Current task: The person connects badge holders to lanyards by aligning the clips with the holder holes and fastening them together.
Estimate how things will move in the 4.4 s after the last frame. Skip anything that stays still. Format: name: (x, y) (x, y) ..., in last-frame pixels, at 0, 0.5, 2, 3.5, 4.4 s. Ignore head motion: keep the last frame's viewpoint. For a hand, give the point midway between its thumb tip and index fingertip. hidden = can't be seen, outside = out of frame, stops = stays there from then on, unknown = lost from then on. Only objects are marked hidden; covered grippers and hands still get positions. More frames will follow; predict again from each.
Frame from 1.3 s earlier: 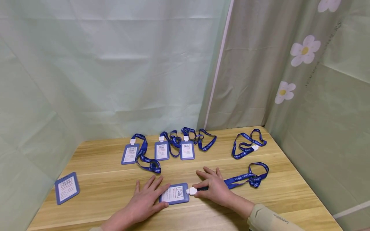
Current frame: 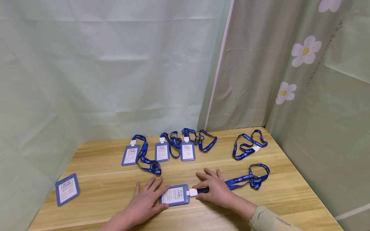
blue badge holder: (174, 196) (174, 196) (142, 199) (107, 197) (104, 198)
blue lanyard with white clip: (239, 182) (239, 181) (195, 192) (164, 192) (161, 195)
left hand: (164, 196) (164, 196) (132, 200) (95, 206) (93, 221)
right hand: (188, 193) (190, 193) (195, 191) (177, 204) (188, 219)

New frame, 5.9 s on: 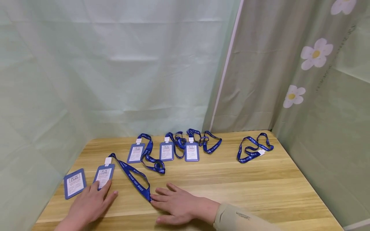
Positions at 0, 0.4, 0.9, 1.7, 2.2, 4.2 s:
blue badge holder: (103, 177) (102, 170) (98, 164) (107, 156) (110, 155) (108, 157)
blue lanyard with white clip: (138, 182) (137, 182) (125, 177) (128, 175) stops
left hand: (108, 186) (105, 178) (100, 170) (107, 161) (109, 159) (97, 203)
right hand: (147, 212) (148, 217) (136, 217) (140, 191) (143, 190) (249, 159)

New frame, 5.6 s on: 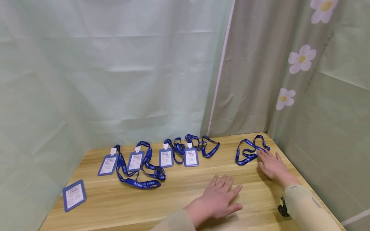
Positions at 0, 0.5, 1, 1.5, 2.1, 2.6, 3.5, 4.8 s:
blue badge holder: (75, 196) (75, 196) (75, 196) (75, 196) (75, 196) (75, 196) (75, 196) (84, 198)
blue lanyard with white clip: (251, 150) (251, 150) (249, 149) (247, 151) (247, 152) (244, 158) (242, 164) (243, 164)
left hand: (237, 197) (240, 188) unknown
right hand: (252, 157) (251, 156) (249, 161) (240, 173) (227, 179) (212, 188) (209, 202) (208, 202)

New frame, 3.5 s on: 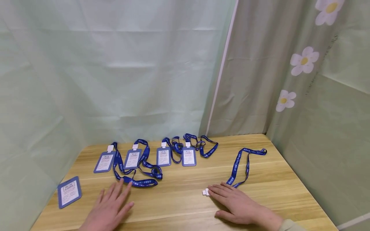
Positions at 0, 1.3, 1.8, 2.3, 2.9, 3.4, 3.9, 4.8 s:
blue badge holder: (69, 192) (79, 196) (92, 200) (117, 204) (135, 208) (153, 207) (169, 198) (187, 190)
left hand: (126, 193) (90, 214) (100, 216) (118, 222) (130, 230) (144, 230) (161, 214) (176, 200)

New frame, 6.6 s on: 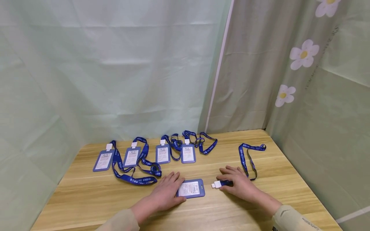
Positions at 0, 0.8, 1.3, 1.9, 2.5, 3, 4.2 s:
blue badge holder: (190, 189) (195, 189) (197, 189) (197, 189) (200, 189) hidden (201, 189)

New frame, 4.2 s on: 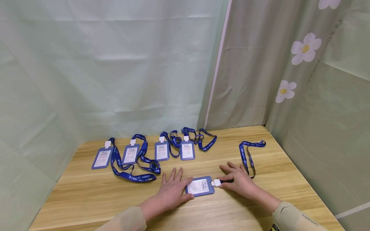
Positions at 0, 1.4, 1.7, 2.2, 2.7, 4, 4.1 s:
blue badge holder: (200, 187) hidden hidden (198, 185) (197, 182) (204, 179) (206, 178)
blue lanyard with white clip: hidden (246, 158) (246, 158) (246, 158) (248, 159) (248, 166) (248, 167)

